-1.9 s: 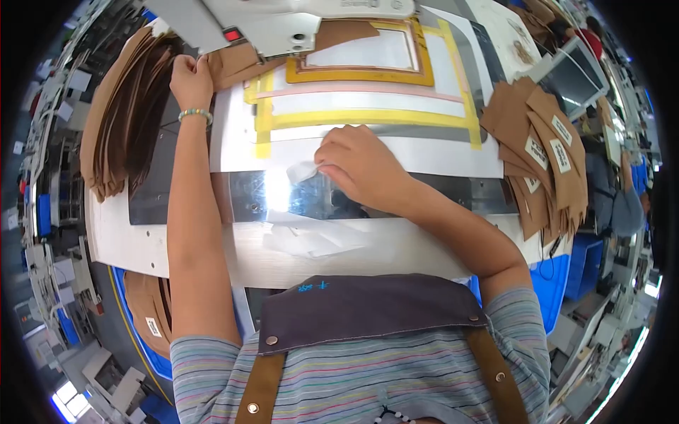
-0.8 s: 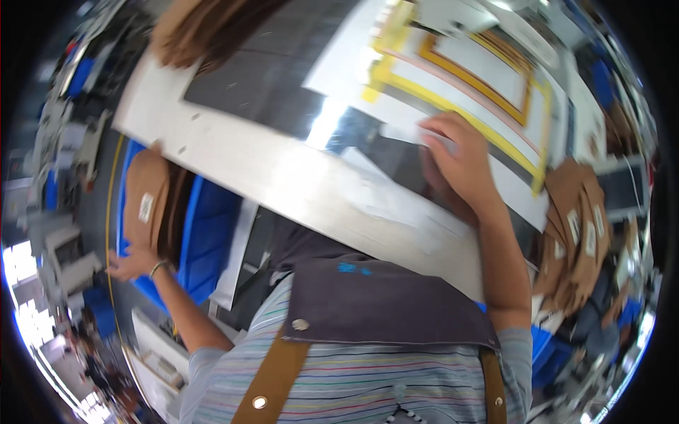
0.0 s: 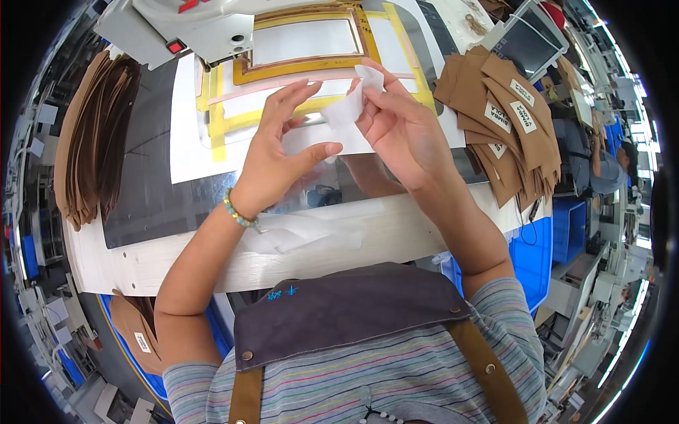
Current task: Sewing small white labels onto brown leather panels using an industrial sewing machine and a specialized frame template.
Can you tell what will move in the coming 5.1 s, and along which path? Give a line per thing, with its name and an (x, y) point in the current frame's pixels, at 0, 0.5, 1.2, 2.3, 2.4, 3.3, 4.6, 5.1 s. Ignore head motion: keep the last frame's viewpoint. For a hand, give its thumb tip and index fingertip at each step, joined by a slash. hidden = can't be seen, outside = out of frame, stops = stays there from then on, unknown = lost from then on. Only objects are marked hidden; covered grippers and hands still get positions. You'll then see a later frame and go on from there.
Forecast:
thin white backing sheet: (348, 114) (350, 124) (298, 38) (262, 60) (260, 59) (306, 50) (307, 47) (264, 64)
left hand: (332, 142)/(314, 84) (310, 133)/(313, 125) (247, 110)/(246, 100) (269, 119)/(247, 84) (266, 116)/(246, 83) (265, 111)/(244, 83) (266, 107)/(246, 84) (270, 106)/(250, 83)
right hand: (376, 91)/(366, 66) (401, 99)/(397, 75) (326, 50)/(328, 49) (273, 72)/(275, 64) (270, 72)/(273, 64) (352, 47)/(348, 44) (354, 25)/(356, 32) (274, 54)/(275, 65)

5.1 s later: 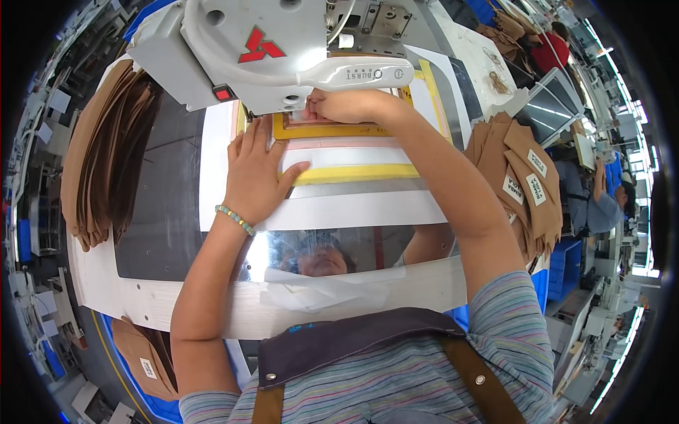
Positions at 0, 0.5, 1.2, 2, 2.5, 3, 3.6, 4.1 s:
thin white backing sheet: (301, 116) (332, 113) (299, 116) (295, 117) (375, 96) (374, 99) (340, 104) (340, 105)
right hand: (313, 107)/(311, 118) (324, 100)/(307, 100) (311, 116)/(311, 113) (305, 113)/(301, 115) (303, 118)/(300, 117) (298, 119)/(301, 118) (382, 107)/(382, 104) (383, 113)/(391, 113)

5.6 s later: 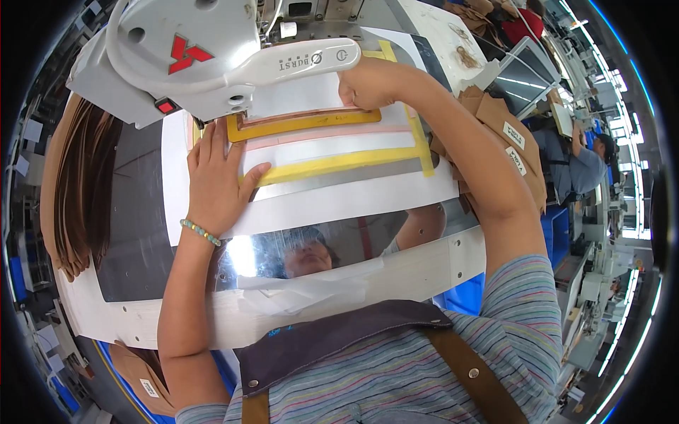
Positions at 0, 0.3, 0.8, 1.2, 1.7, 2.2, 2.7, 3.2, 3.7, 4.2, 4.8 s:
thin white backing sheet: (297, 95) (294, 92) (275, 110) (290, 96) (296, 96) (297, 95) (297, 94) (295, 96) (298, 91) stops
right hand: (360, 103)/(354, 105) (357, 97)/(361, 96) (251, 104)/(247, 105) (325, 102)/(320, 91) (340, 98)/(340, 89) (345, 93)/(345, 87) (355, 101)/(349, 103) (361, 104)/(361, 107) (354, 94)/(359, 95) (328, 88)/(326, 88) (352, 96)/(348, 97)

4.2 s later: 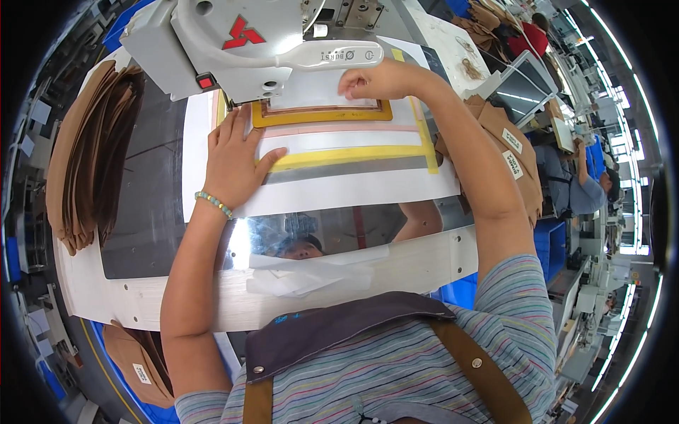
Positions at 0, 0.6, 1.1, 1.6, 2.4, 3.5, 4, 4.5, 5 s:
large plain brown panel: hidden hidden hidden hidden (73, 146) (97, 99) (175, 139) (195, 132) (320, 91)
left hand: (280, 150)/(260, 122) (279, 151)/(260, 123) (280, 150)/(260, 123) (281, 151)/(261, 124) (95, 107)/(91, 110) (106, 131)/(113, 114) (148, 197)/(148, 183) (129, 196)/(132, 184) (225, 145)/(242, 129)
right hand: (348, 88)/(346, 89) (368, 98)/(364, 99) (368, 102)/(364, 105) (303, 73)/(291, 77) (391, 94)/(376, 95) (401, 105)/(390, 103) (251, 163)/(246, 158) (279, 154)/(280, 152) (412, 132)/(410, 126)

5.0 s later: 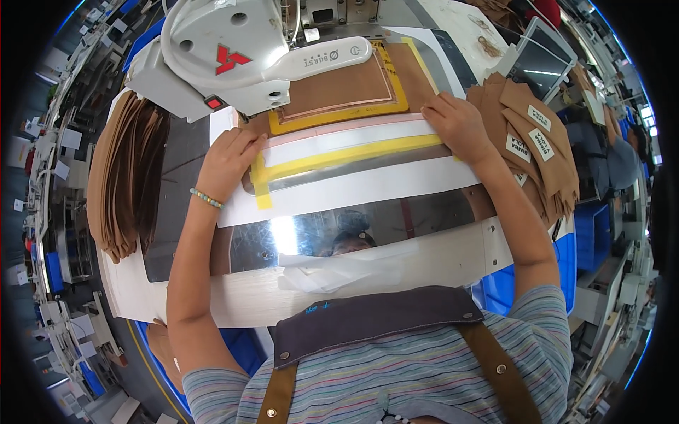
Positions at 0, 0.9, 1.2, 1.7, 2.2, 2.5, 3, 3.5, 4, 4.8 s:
large plain brown panel: (334, 90) (338, 92) (331, 92) (336, 92) (357, 91) (344, 88) (415, 88) stops
small brown piece with white label: hidden hidden hidden hidden (553, 136) (520, 109) (349, 83) (341, 83) (333, 84) (340, 83)
left hand: (250, 153)/(264, 137) (249, 166)/(247, 139) (247, 169)/(243, 141) (252, 170)/(247, 145) (240, 168)/(241, 144) (231, 172)/(228, 142) (247, 130)/(245, 113) (270, 117)/(282, 97) (251, 105)/(259, 91) (269, 106)/(281, 83)
right hand: (432, 119)/(429, 114) (427, 137)/(432, 112) (426, 134)/(431, 108) (433, 138)/(434, 111) (522, 96)/(519, 89) (532, 110)/(534, 114) (359, 68)/(349, 68) (316, 110)/(301, 103) (310, 116)/(284, 117) (315, 116)/(289, 116)

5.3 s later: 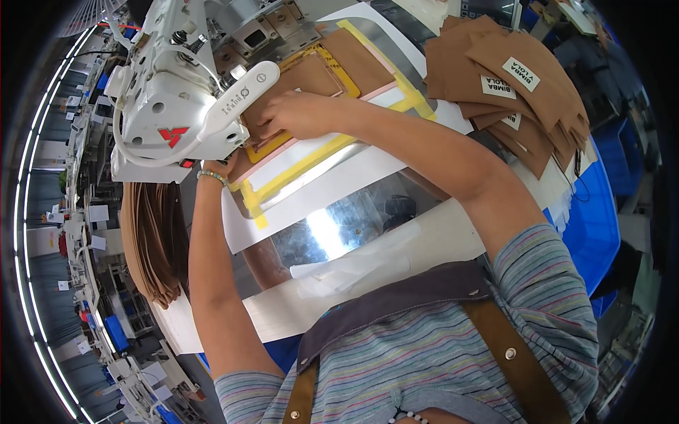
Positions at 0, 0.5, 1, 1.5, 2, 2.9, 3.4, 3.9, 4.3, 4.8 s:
large plain brown panel: (359, 66) (359, 66) (359, 66) (359, 66) (317, 155) (312, 159) (305, 157) (250, 180) (239, 192) (241, 200)
small brown piece with white label: (294, 92) (298, 91) (298, 127) (308, 142) (313, 143) (303, 148) (286, 156) (256, 174) (242, 186) (235, 198)
left hand: (241, 136)/(240, 122) (234, 148)/(231, 133) (219, 158)/(223, 149) (237, 183)/(239, 169) (284, 177)/(284, 153) (292, 173)/(284, 148) unknown
right hand: (284, 129)/(263, 140) (281, 124)/(268, 128) (281, 127)/(264, 132) (288, 141)/(271, 146) (363, 107)/(341, 98) (354, 112)/(335, 104) (328, 128)/(315, 120) (305, 143)/(293, 134) (290, 155)/(277, 145) (297, 165)/(286, 162)

